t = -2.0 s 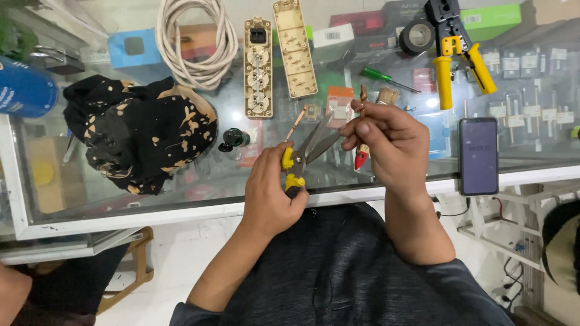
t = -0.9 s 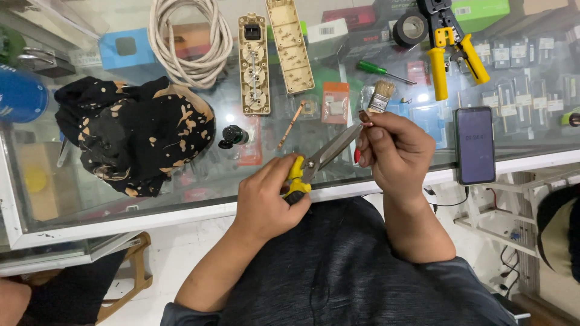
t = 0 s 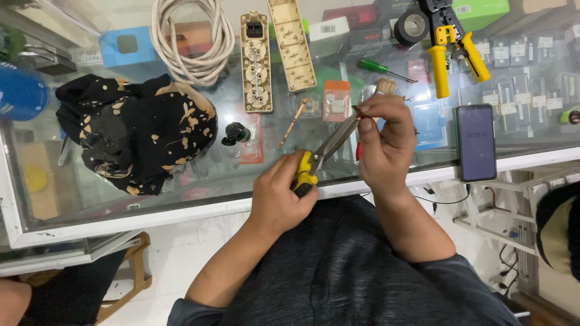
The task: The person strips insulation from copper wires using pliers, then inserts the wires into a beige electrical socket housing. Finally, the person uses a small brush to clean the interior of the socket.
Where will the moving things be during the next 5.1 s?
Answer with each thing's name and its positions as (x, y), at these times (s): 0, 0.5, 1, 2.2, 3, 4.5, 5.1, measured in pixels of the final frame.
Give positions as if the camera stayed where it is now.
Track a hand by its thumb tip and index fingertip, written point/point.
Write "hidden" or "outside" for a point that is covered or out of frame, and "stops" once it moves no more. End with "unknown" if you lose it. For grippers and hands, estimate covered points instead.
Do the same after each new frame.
yellow-handled snips: (315, 159) (337, 158) (350, 175) (311, 153) (302, 152) (324, 169) (342, 180)
copper contact strip: (359, 110) (382, 108) (367, 106) (374, 124) (375, 153) (369, 150) (377, 122)
short red wire scrap: hidden hidden hidden (369, 128) (358, 145) (364, 142) hidden
left hand: (311, 183)/(306, 151) (336, 184)/(334, 159) (343, 211)/(368, 207) (301, 163)/(289, 134) (277, 145)/(281, 127) (317, 181)/(315, 158) (345, 210)/(352, 199)
right hand: (369, 114)/(365, 112) (387, 109)/(390, 114) (387, 111)/(387, 118) (385, 120)/(384, 125) (371, 130)/(370, 138) (380, 139)/(382, 138) (380, 123)/(379, 127)

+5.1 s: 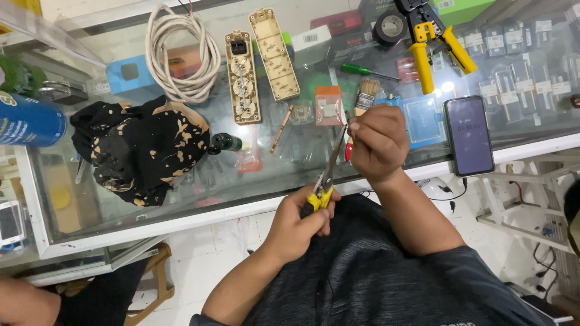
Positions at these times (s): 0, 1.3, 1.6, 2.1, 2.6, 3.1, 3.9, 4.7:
yellow-handled snips: (324, 183) (288, 180) (285, 178) (302, 177) (325, 192) (310, 186) (301, 187) (312, 181)
copper contact strip: (349, 125) (364, 186) (365, 183) (360, 171) (351, 143) (343, 154) (325, 172) (333, 127)
short red wire scrap: hidden (341, 173) (344, 173) (345, 164) (345, 148) (343, 158) (360, 185) (350, 169)
left hand: (328, 213)/(336, 202) (270, 166)/(264, 153) (264, 165)/(261, 152) (294, 173)/(291, 159) (330, 214)/(336, 199) (304, 203)/(310, 183) (286, 186)/(285, 171) (310, 191)/(305, 168)
right hand: (351, 125)/(351, 129) (354, 163)/(353, 169) (353, 162)/(355, 171) (357, 149)/(357, 153) (357, 140)/(357, 143) (369, 119)/(340, 135) (328, 166)/(348, 180) (355, 157)/(349, 152)

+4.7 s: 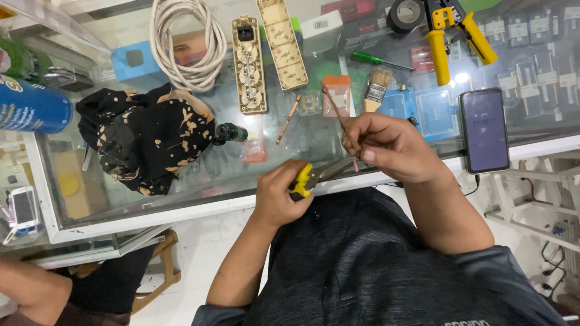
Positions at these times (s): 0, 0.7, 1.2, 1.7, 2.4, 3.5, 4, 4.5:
yellow-handled snips: (317, 176) (336, 186) (323, 176) (325, 171) (321, 170) (318, 174) (342, 172) (308, 150)
copper contact strip: (341, 121) (377, 171) (356, 158) (350, 132) (364, 138) (377, 144) (353, 105) (360, 95)
short red wire scrap: (356, 165) (354, 157) (346, 148) (350, 142) hidden hidden hidden hidden
left hand: (315, 185)/(311, 162) (338, 210)/(347, 203) (325, 198)/(331, 188) (327, 189)/(332, 184) (313, 189)/(322, 167) (308, 180)/(310, 156) (344, 193)/(342, 194) (310, 164)/(300, 161)
right hand: (362, 153)/(356, 147) (359, 149)/(360, 159) (352, 147)/(348, 127) (350, 140)/(352, 125) (369, 135)/(358, 138) (379, 144)/(370, 143) (364, 106)/(358, 110) (368, 100)/(362, 98)

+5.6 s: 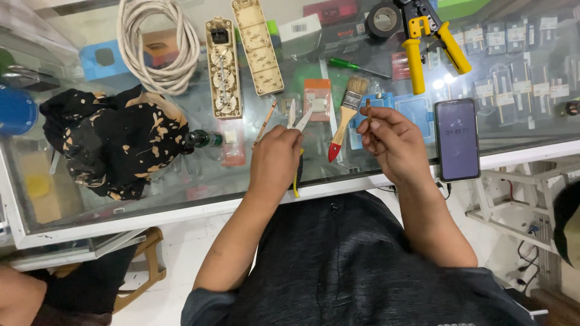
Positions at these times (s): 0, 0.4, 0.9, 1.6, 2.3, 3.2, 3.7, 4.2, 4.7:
copper contact strip: (369, 116) (355, 133) (353, 150) (325, 154) (316, 157) (333, 165) (318, 147) (333, 127) (333, 127)
left hand: (299, 138)/(299, 137) (340, 126)/(344, 115) (352, 151)/(355, 140) (296, 161)/(290, 156) (286, 167)/(279, 172) (315, 170)/(310, 176) (315, 154)/(312, 161) (321, 143)/(320, 135) (371, 158)/(377, 155)
right hand: (371, 125)/(363, 111) (363, 139)/(352, 129) (356, 154)/(346, 152) (349, 154)/(360, 152) (344, 155)/(356, 158) (353, 160)/(358, 159) (429, 122)/(432, 115) (420, 130)/(422, 123) (387, 155)/(387, 146)

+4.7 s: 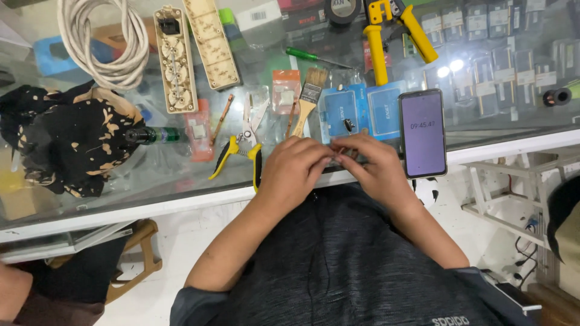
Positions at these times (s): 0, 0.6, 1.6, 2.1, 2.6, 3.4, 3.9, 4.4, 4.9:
yellow-handled snips: (246, 135) (246, 135) (246, 135) (246, 135) (246, 135) (246, 135) (248, 129) (265, 129) (263, 126)
beige socket housing with black switch: (176, 60) (176, 60) (176, 60) (176, 60) (176, 60) (167, 63) (177, 87) stops
small green bottle with black flip cap: (154, 136) (154, 136) (154, 136) (154, 136) (154, 136) (154, 136) (154, 136) (150, 149) (146, 164)
left hand: (323, 154)/(328, 150) (283, 159)/(290, 150) (270, 169)/(276, 162) (261, 174)/(223, 141) (231, 147)/(215, 127) (201, 172)/(202, 156) (161, 161)/(133, 147) (167, 147)/(150, 131) (162, 161)/(142, 146)
right hand: (339, 151)/(336, 141) (348, 90)/(346, 85) (391, 98)/(384, 92) (317, 170)/(311, 163) (297, 153)/(294, 132) (197, 85)/(166, 74) (222, 151)/(204, 136) (227, 183)/(232, 169) (232, 169)/(241, 148)

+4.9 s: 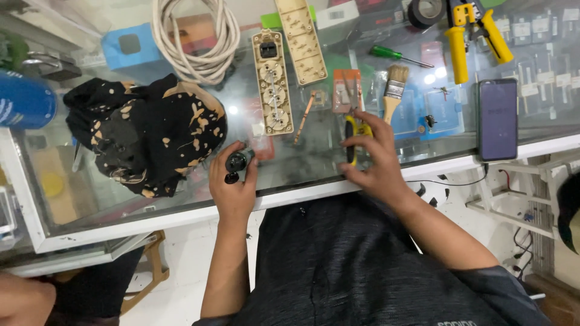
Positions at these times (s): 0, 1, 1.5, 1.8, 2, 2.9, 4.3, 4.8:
yellow-handled snips: (354, 122) (330, 20) (341, 25) (353, 29) (367, 35) stops
copper contact strip: (360, 96) (360, 96) (360, 96) (360, 96) (360, 96) (364, 127) hidden (341, 146)
beige socket housing with black switch: (273, 82) (273, 82) (273, 82) (273, 82) (273, 82) (274, 84) (316, 138) (316, 136)
small green bottle with black flip cap: (239, 161) (232, 157) (230, 154) (230, 155) stops
left hand: (254, 158)/(237, 143) (248, 156)/(230, 143) (242, 154)/(229, 141) (245, 155)/(231, 141) (248, 156)/(225, 141) (308, 126)/(311, 120) (309, 157)/(317, 152) (326, 150)/(331, 142)
right hand: (339, 163)/(344, 143) (315, 39)/(326, 27) unknown

